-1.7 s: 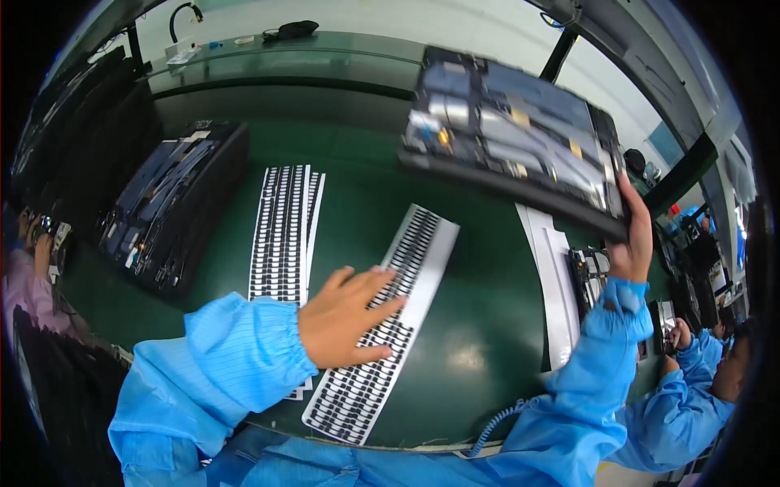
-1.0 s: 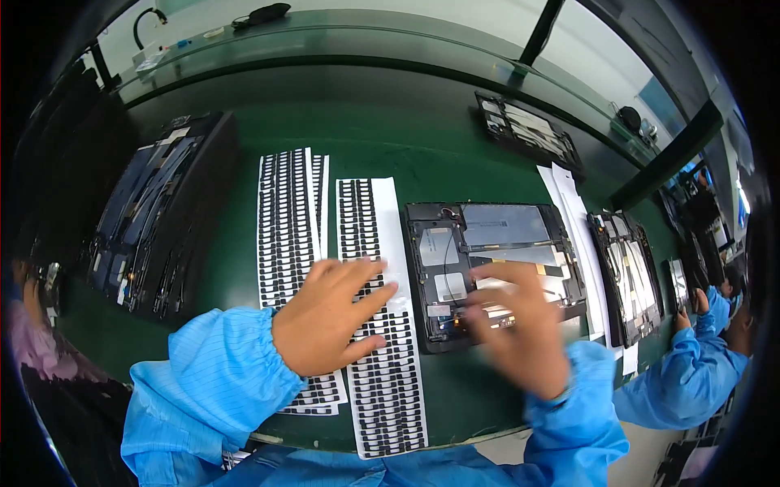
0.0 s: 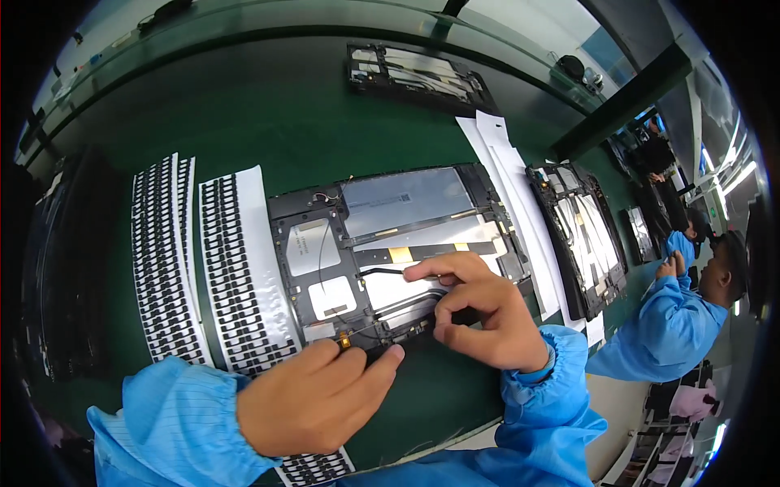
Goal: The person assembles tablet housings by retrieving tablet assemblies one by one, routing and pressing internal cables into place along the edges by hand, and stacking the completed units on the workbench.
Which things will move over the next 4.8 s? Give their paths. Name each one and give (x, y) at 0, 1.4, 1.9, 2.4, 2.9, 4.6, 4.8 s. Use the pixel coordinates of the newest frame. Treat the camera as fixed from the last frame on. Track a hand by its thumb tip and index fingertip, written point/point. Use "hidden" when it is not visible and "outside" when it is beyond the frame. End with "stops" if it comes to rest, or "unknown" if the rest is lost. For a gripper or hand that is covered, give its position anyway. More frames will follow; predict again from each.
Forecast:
open black tablet assembly: (396, 253) (392, 250) (391, 257) (381, 255) (387, 262) (423, 241) (419, 242)
white sheet of black stickers: (258, 319) (258, 319) (258, 319) (258, 319) (262, 338) (263, 244) (263, 244)
left hand: (353, 393)/(374, 371) (372, 387)/(381, 368) (371, 387)/(378, 369) outside (271, 379)/(271, 329) (378, 394)/(412, 347) (397, 396)/(426, 351)
right hand: (444, 333)/(445, 337) (443, 342)/(445, 327) (439, 340)/(435, 334) (438, 332)/(435, 308) (298, 349)/(304, 341) (499, 300)/(500, 298) (494, 299)/(498, 298)

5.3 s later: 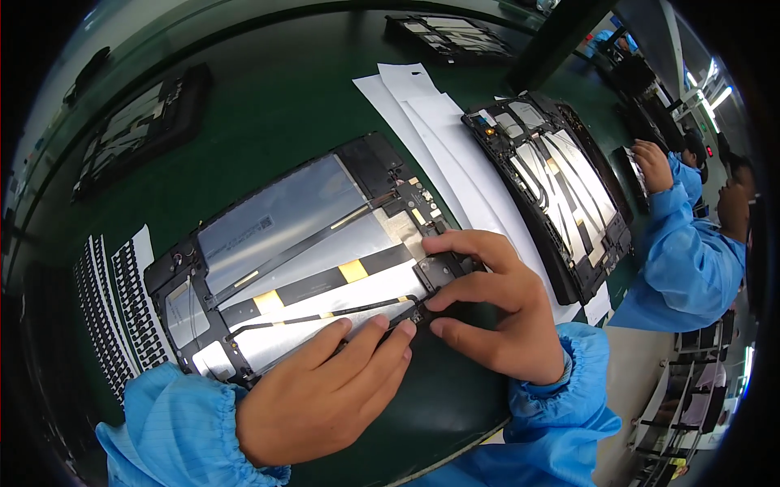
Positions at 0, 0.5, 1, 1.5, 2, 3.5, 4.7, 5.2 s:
open black tablet assembly: (305, 268) (301, 268) (310, 282) (283, 280) (300, 283) hidden hidden hidden
open black tablet assembly: (140, 128) (140, 128) (140, 128) (140, 128) (140, 128) (140, 128) (117, 161) (103, 130)
left hand: (377, 395)/(392, 356) (369, 391)/(394, 356) outside (375, 375)/(420, 326) (251, 405)/(198, 342) (72, 422)/(47, 403) (98, 196)/(77, 205) unknown
right hand: (446, 327)/(443, 310) (438, 323)/(436, 314) (467, 277)/(472, 252) (429, 280)/(431, 260) (429, 245)/(448, 207) (55, 373)/(40, 381) (191, 116)/(206, 107) (209, 37)/(219, 35)

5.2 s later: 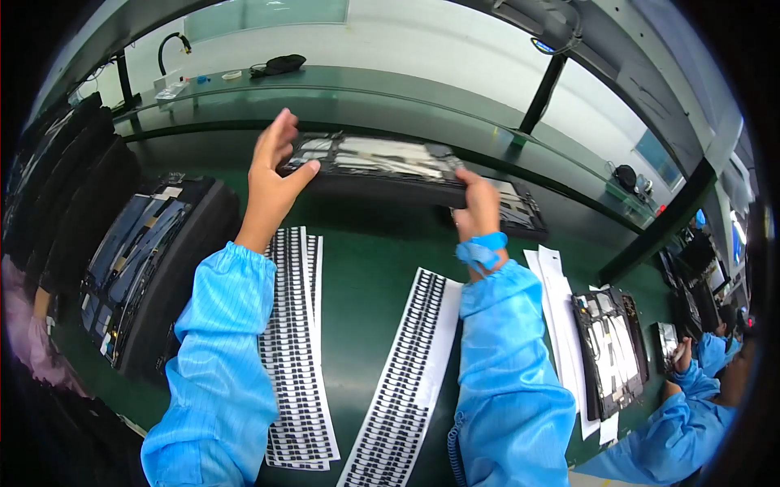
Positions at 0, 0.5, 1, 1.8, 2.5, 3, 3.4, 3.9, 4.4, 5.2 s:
open black tablet assembly: (375, 168) (511, 334) (475, 361) (483, 365) (482, 361) (483, 358) (482, 357) (479, 366) (479, 366) (503, 355)
white sheet of black stickers: (408, 377) (364, 374) (362, 384) (359, 386) (366, 366) (366, 366) (366, 366) (369, 386) (349, 389) (330, 314)
left hand: (312, 159)/(294, 113) (365, 387)/(378, 346) (359, 419)/(380, 384) (349, 425)/(378, 390) (404, 457)/(425, 443) (436, 443)/(453, 434) (436, 441)/(452, 435) (350, 420)/(382, 392) (335, 418)/(356, 386) (425, 456)/(459, 435)
right hand: (468, 166)/(467, 165) (600, 343)/(597, 326) (409, 409)/(414, 403) (498, 417)/(499, 414) (490, 423)/(492, 419) (498, 429)/(498, 419) (493, 427)/(495, 417) (464, 440)/(460, 427) (377, 400)/(383, 393) (537, 406)/(537, 406)

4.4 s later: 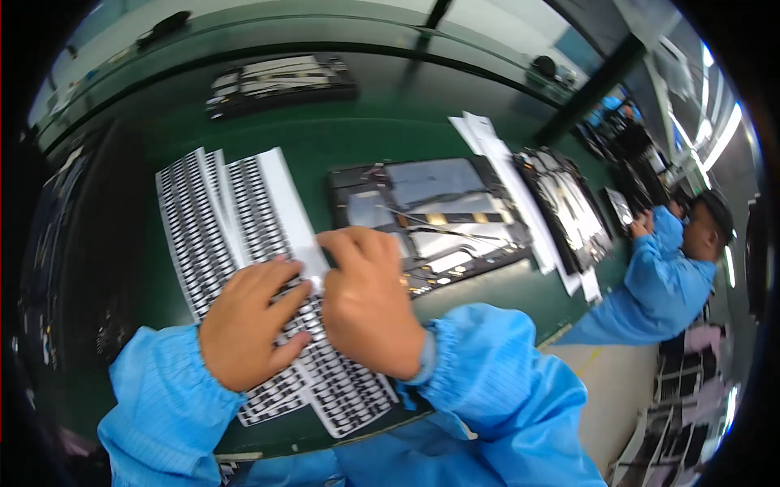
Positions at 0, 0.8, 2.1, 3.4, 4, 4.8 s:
open black tablet assembly: (429, 222) (453, 210) (448, 208) (400, 167) (36, 231) (46, 233)
open black tablet assembly: (280, 83) (280, 83) (280, 83) (280, 83) (280, 83) (297, 99)
white sheet of black stickers: (299, 298) (253, 222) stops
left hand: (297, 339)/(305, 290) (411, 347)/(439, 310) (473, 302)/(480, 282) (395, 299)/(346, 201) (79, 330)/(43, 320) (246, 136)/(232, 120)
right hand: (332, 298)/(336, 287) (511, 264)/(511, 263) (513, 272)/(512, 261) (524, 175)/(512, 148) (108, 95)/(108, 97) (350, 111)/(350, 101)

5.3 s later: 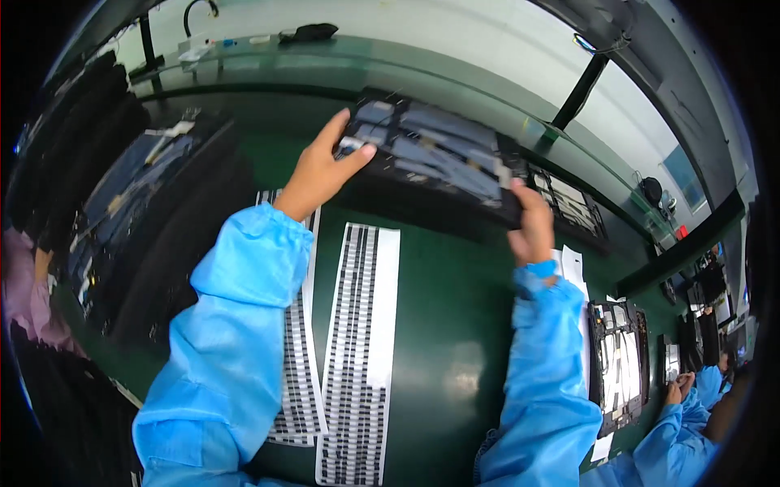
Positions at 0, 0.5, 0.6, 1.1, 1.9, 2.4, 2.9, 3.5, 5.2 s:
open black tablet assembly: (433, 156) (495, 343) (483, 350) (483, 350) (493, 349) (492, 350) (491, 347) (492, 347) (502, 362)
white sheet of black stickers: (358, 353) (360, 366) (360, 370) (359, 370) (373, 345) (373, 345) (373, 345) (373, 345) (350, 371)
left hand: (375, 154)/(348, 121) (356, 407)/(378, 351) (355, 412)/(381, 363) (348, 410)/(377, 367) (389, 429)/(412, 429) (403, 441)/(423, 437) (437, 429)/(454, 424) (437, 428)/(453, 426) (330, 432)/(365, 412)
right hand: (522, 186)/(514, 189) (575, 359)/(580, 348) (536, 386)/(544, 371) (384, 411)/(386, 404) (498, 418)/(500, 418) (496, 419)/(498, 417) (501, 423)/(507, 412) (496, 424)/(503, 412) (401, 438)/(408, 442)

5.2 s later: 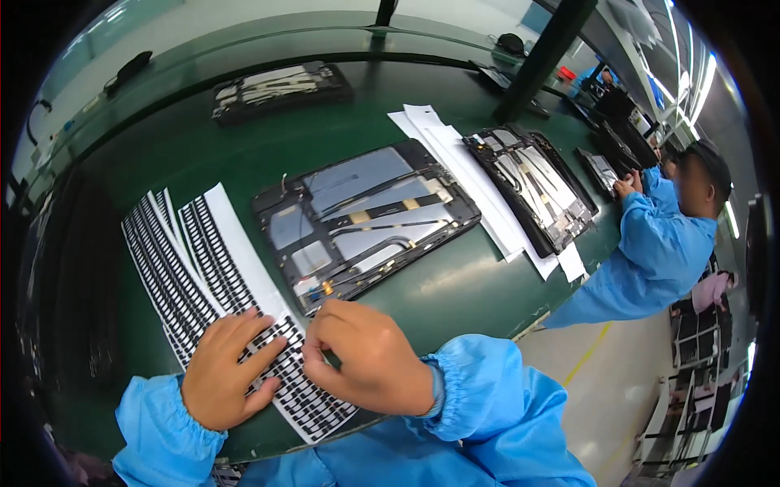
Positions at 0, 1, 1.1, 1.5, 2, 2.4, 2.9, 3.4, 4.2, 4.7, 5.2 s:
open black tablet assembly: (366, 219) (387, 193) (389, 194) (385, 197) (386, 198) (382, 199) (378, 215) (179, 145) (29, 269) (23, 265) (23, 265)
white sheet of black stickers: (258, 317) (225, 217) stops
left hand: (272, 383)/(283, 344) (374, 303)/(394, 295) (378, 299)/(398, 290) (417, 287)/(429, 275) (418, 286)/(427, 276) (410, 292)/(425, 277) (282, 323)/(261, 269) (125, 338)/(97, 273) unknown
right hand: (319, 347)/(324, 346) (459, 252)/(462, 250) (459, 252)/(463, 250) (468, 255)/(466, 250) (463, 257)/(461, 245) (458, 254)/(457, 243) (452, 211)/(459, 190) (361, 100)/(364, 70) (60, 169)/(68, 158) (95, 154)/(97, 138) (188, 155)/(182, 141)

